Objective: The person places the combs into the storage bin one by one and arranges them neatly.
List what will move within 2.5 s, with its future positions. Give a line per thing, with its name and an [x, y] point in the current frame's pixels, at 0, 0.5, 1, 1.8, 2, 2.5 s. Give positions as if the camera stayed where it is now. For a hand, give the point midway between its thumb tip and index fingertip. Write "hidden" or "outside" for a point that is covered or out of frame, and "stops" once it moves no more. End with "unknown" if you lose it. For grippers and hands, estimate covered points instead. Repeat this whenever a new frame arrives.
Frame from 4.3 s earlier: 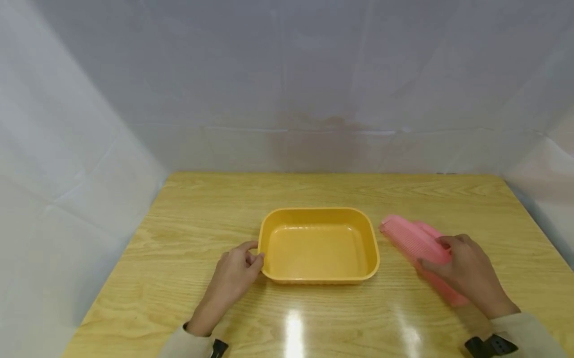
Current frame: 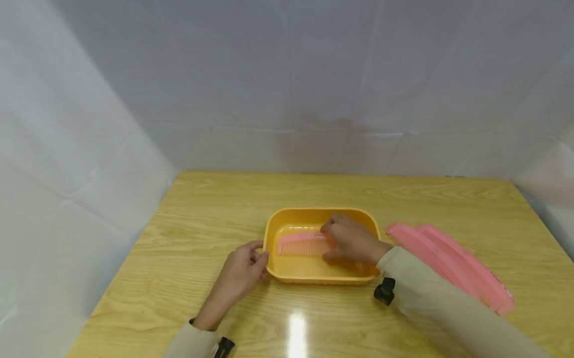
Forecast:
right hand: [314, 242] [314, 245] [314, 247] [319, 235] [324, 230] [342, 222]

